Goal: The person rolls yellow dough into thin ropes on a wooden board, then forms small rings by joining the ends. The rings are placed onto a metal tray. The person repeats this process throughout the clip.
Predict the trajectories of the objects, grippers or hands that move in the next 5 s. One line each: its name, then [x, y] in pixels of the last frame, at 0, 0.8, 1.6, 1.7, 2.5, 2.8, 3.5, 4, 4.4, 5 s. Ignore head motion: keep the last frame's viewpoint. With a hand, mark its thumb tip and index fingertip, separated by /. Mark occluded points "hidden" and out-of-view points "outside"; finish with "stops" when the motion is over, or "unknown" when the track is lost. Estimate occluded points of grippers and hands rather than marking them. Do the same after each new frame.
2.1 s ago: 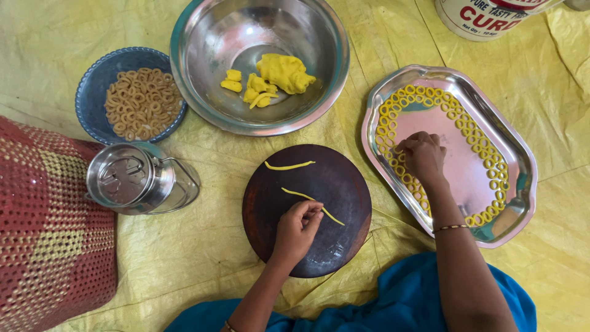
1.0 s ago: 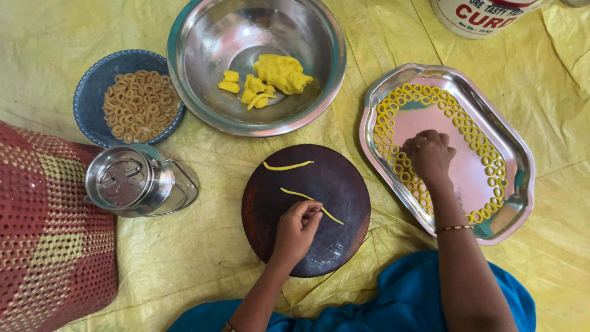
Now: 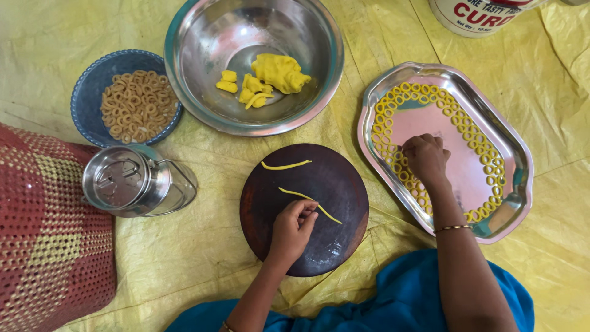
right hand: [408, 151]/[404, 150] [398, 157]/[387, 140] [400, 143]/[396, 135] [401, 144]/[395, 134] [414, 155]/[413, 147] [418, 162]/[415, 153] [420, 165]/[422, 160] [434, 175]/[430, 168] [433, 184]/[437, 175] [427, 184]/[432, 169]

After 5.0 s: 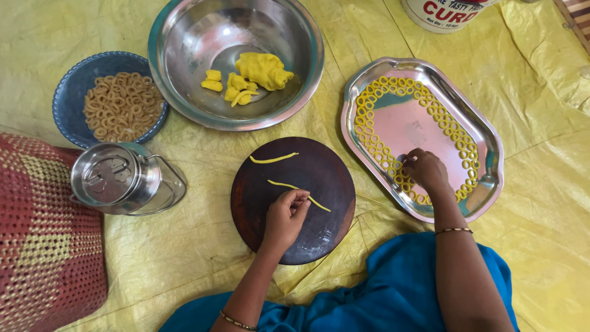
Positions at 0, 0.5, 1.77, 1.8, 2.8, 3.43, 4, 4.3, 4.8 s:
yellow dough rope: [301, 190] [301, 190] [301, 190] [301, 190] [296, 191] [310, 189] [320, 194] [322, 195] [318, 191]
left hand: [309, 202]/[308, 193] [310, 203]/[309, 194] [308, 201]/[308, 192] [308, 200]/[307, 191] [243, 179]/[247, 174] [300, 200]/[301, 185] [308, 204]/[303, 201] [310, 205]/[307, 203] [309, 196]/[311, 192]
right hand: [407, 171]/[410, 157] [407, 172]/[410, 158] [417, 174]/[415, 168] [417, 174]/[415, 167] [318, 222]/[318, 203] [327, 199]/[327, 195] [338, 188]/[335, 179] [337, 190]/[336, 181] [321, 200]/[320, 186]

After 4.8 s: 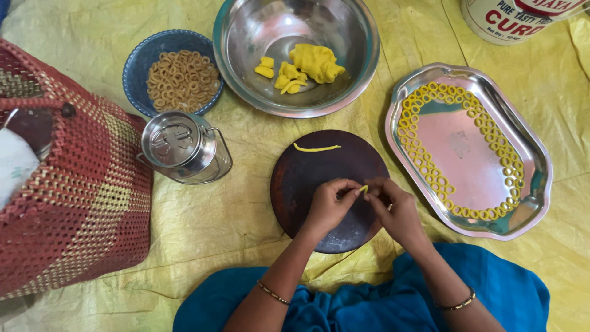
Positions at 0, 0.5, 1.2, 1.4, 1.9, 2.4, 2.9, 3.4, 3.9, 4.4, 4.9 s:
yellow dough rope: [363, 189] [366, 192] [354, 190] [356, 189] [354, 197] [349, 202] [335, 189] hidden hidden hidden hidden
small yellow dough ring: hidden hidden hidden hidden hidden hidden [360, 195] [359, 198] [355, 196] [350, 187] [350, 187]
left hand: [359, 191]/[360, 187] [362, 194]/[364, 190] [352, 186]/[355, 190] [352, 188]/[358, 192] [354, 192]/[358, 198] [354, 194]/[353, 198] [341, 194]/[340, 188] [356, 197]/[357, 194] [351, 189]/[353, 185] [353, 188]/[350, 188] [344, 183]/[348, 187]
right hand: [369, 198]/[370, 184] [373, 187]/[376, 171] [377, 186]/[372, 180] [376, 187]/[374, 179] [363, 198]/[355, 186] [357, 200]/[352, 195] [362, 197]/[358, 187] [359, 202]/[358, 184] [363, 198]/[360, 183] [365, 197]/[363, 179] [366, 195]/[364, 180]

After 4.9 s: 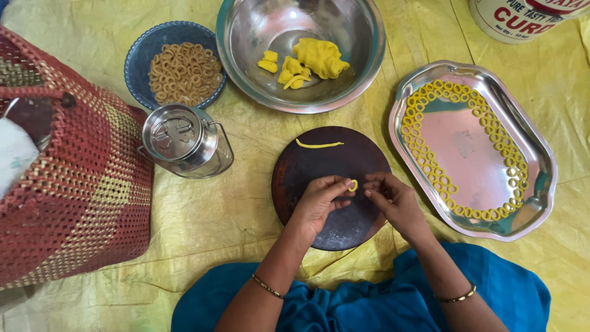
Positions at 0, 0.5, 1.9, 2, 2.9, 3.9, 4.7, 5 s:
small yellow dough ring: [353, 185] [353, 181] [360, 190] [361, 188] [360, 187] [361, 190] [365, 186] [450, 167]
left hand: [348, 181]/[351, 185] [348, 181]/[351, 182] [349, 181]/[356, 189] [353, 183]/[359, 188] [359, 191]/[356, 186] [357, 190]/[359, 190] [357, 190]/[353, 174] [359, 188]/[354, 172]
right hand: [369, 194]/[367, 179] [367, 194]/[366, 181] [366, 194]/[363, 188] [368, 192]/[367, 186] [367, 193]/[363, 189] [367, 191]/[363, 184] [371, 188]/[370, 186] [456, 170]/[458, 167]

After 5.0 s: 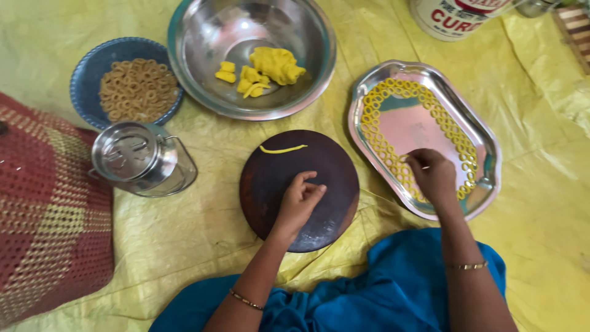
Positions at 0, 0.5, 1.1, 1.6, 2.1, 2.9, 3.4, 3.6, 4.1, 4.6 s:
yellow dough rope: hidden hidden hidden hidden [292, 196] [294, 196] [315, 189] [326, 180] [313, 176] [318, 183]
small yellow dough ring: [404, 159] [422, 186] [421, 187] [423, 186] hidden hidden hidden hidden hidden hidden
left hand: [323, 190]/[317, 175] [323, 193]/[323, 183] [325, 197]/[322, 186] [325, 195]/[323, 186] [272, 162]/[276, 172] [297, 173]/[298, 169] [309, 179]/[321, 188] [315, 187]/[321, 189] [311, 180]/[313, 179] [317, 184]/[319, 181]
right hand: [409, 160]/[411, 157] [424, 184]/[427, 181] [423, 188]/[425, 182] [428, 183]/[425, 180] [360, 177]/[360, 169] [312, 188]/[311, 184] [332, 182]/[329, 176] [342, 173]/[339, 165] [327, 187]/[324, 182] [327, 185]/[328, 168]

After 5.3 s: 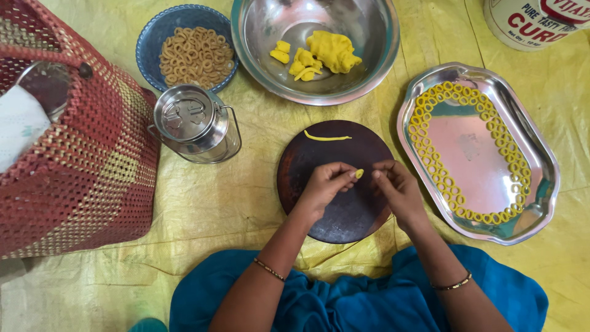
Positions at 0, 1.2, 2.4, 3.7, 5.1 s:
right hand: [375, 176]/[375, 169] [367, 185]/[364, 177] [367, 187]/[371, 159] [378, 181]/[378, 163] [372, 183]/[369, 171]

